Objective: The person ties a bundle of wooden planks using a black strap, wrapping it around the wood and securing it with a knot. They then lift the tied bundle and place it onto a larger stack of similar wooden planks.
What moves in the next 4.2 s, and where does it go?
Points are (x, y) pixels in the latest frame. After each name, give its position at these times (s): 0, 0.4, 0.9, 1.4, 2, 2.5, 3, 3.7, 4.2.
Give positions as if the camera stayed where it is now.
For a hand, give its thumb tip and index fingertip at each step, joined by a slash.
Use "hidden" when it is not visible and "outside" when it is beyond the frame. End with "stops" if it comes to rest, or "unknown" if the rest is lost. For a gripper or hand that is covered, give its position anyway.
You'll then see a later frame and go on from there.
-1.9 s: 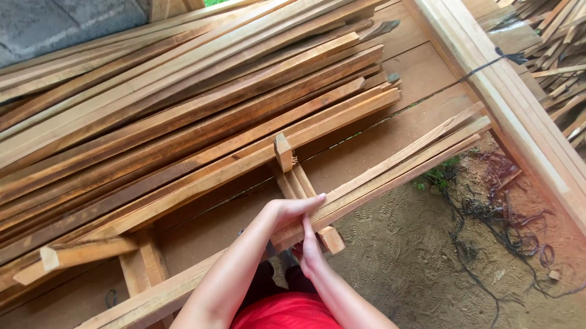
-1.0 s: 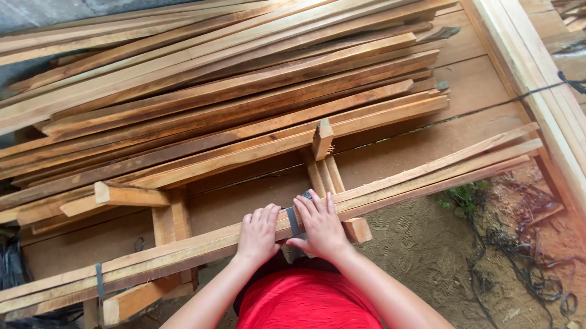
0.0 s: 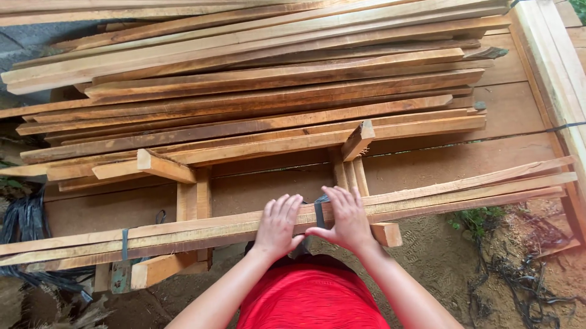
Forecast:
bundle of wooden planks tied with black straps: (270, 224) (270, 225) (268, 224) (256, 231) (211, 245) (198, 247) (223, 240) (258, 234) (261, 219)
left hand: (303, 237)/(298, 197) (271, 242)/(262, 206) (265, 237)/(264, 207) (261, 248)/(250, 218) (92, 255)/(104, 264) (102, 261)/(115, 258) (131, 287)/(147, 276) (217, 242)/(233, 243) (217, 220)/(224, 235)
right hand: (308, 236)/(323, 189) (290, 245)/(306, 199) (280, 241)/(286, 209) (264, 247)/(273, 211) (114, 253)/(136, 225) (98, 251)/(127, 240) (154, 223)/(163, 226) (238, 216)/(256, 234) (228, 199)/(256, 208)

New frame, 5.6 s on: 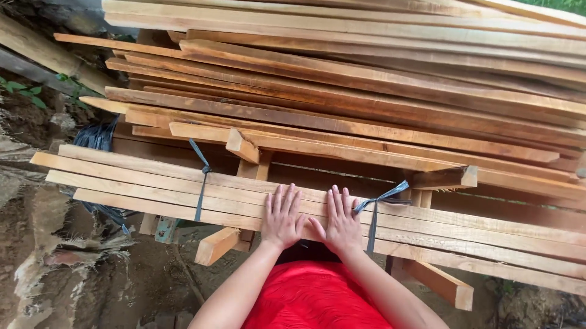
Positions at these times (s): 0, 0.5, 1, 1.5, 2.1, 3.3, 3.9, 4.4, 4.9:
bundle of wooden planks tied with black straps: (316, 215) (321, 214) (329, 221) (336, 225) (363, 212) (334, 220) (325, 219) (316, 219) (315, 224)
left hand: (304, 217)/(298, 192) (319, 218)/(311, 192) (352, 232)/(350, 204) (471, 235)/(467, 228) (515, 242)/(473, 217) (425, 241)/(420, 210) (348, 227)/(339, 221) (252, 215)/(271, 221) (252, 217)/(261, 228)
right hand: (311, 220)/(333, 192) (345, 221)/(347, 210) (377, 219)/(393, 204) (528, 281)/(512, 277) (549, 272)/(510, 256) (449, 214)/(462, 223) (390, 210)/(391, 205) (289, 195)/(318, 201) (287, 200)/(311, 200)

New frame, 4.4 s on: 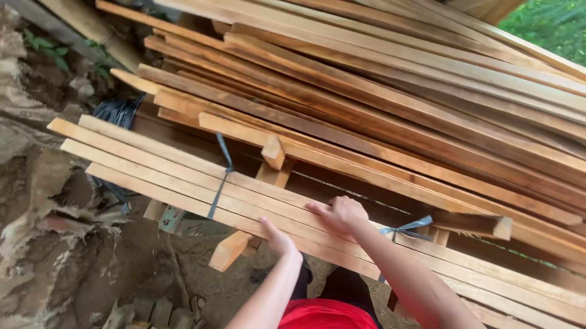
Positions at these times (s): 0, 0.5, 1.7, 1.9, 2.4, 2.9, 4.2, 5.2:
bundle of wooden planks tied with black straps: (325, 235) (322, 238) (281, 214) (274, 216) (272, 221) (266, 218) (313, 230) (327, 227)
left hand: (262, 217)/(277, 226) (261, 218)/(265, 230) (155, 175)/(162, 186) (158, 174)/(164, 185) (158, 183)/(170, 193) (147, 177)/(173, 173) (282, 269)/(278, 269) (275, 214)/(282, 215)
right hand: (306, 206)/(331, 217) (300, 209)/(321, 213) (169, 167)/(207, 156) (176, 167)/(211, 157) (169, 169)/(204, 158) (163, 163)/(194, 167) (375, 222)/(381, 208) (381, 239)/(397, 234)

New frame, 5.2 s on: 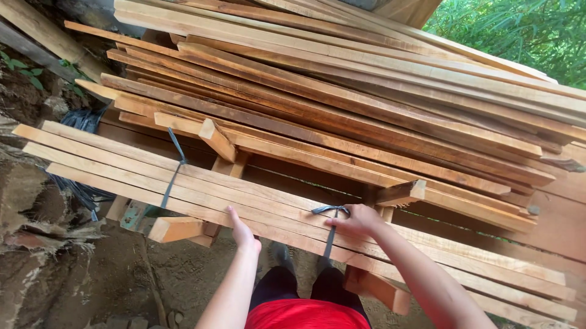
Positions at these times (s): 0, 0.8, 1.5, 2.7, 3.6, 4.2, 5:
bundle of wooden planks tied with black straps: (279, 217) (277, 217) (271, 218) (317, 217) outside outside outside
left hand: (227, 206)/(240, 211) (225, 211)/(232, 213) (221, 217)/(227, 219) (238, 229)/(239, 222) outside outside outside
right hand: (326, 223)/(346, 219) (330, 226)/(334, 215) (330, 229)/(339, 211) (392, 237)/(402, 211) outside outside outside

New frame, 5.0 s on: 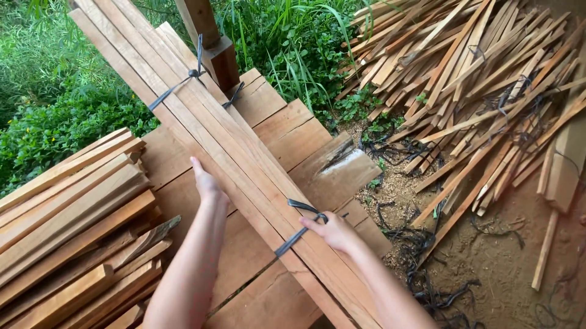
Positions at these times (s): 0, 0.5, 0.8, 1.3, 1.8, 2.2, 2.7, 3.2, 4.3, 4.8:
bundle of wooden planks tied with black straps: (247, 183) (240, 167) (249, 160) (250, 148) (252, 160) (251, 155) (256, 151) (260, 155) (297, 147) (302, 154)
left hand: (191, 156)/(211, 149) (188, 148)/(206, 149) (204, 155)/(214, 162) (316, 258)/(293, 254) (306, 268)/(294, 257) (294, 267)/(308, 260) (293, 268)/(312, 259) (295, 274)/(315, 262) (349, 284)/(354, 266) (400, 298)/(386, 284)
right hand: (301, 220)/(320, 229) (290, 205)/(299, 211) (298, 197)/(313, 201) (343, 233)/(343, 229) (338, 240)/(333, 238) (341, 249)/(336, 243) (343, 247)/(337, 244) (348, 256)/(336, 258) (418, 284)/(410, 271) (451, 299)/(448, 280)

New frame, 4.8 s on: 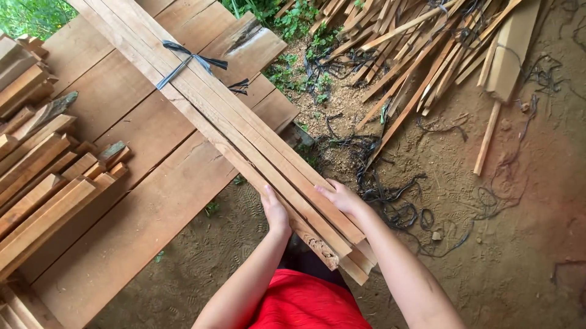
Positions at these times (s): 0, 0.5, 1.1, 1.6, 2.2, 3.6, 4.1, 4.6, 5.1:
bundle of wooden planks tied with black straps: (146, 44) (162, 36) (177, 45) (167, 64) (174, 67) (175, 58) (172, 67) (147, 63) (155, 87)
left hand: (266, 188)/(265, 182) (273, 189)/(276, 188) (275, 184)/(279, 184) (273, 190)/(278, 191) (276, 191)/(281, 193) (282, 211)/(303, 197) (262, 212)/(272, 208) (166, 119)/(172, 119) (154, 105)/(155, 106)
right hand: (316, 188)/(328, 179) (323, 187)/(334, 185) (323, 183)/(334, 183) (322, 184)/(334, 183) (326, 185)/(337, 185) (342, 192)/(336, 198) (344, 197)/(344, 192) (215, 110)/(229, 91) (174, 95)/(188, 96)

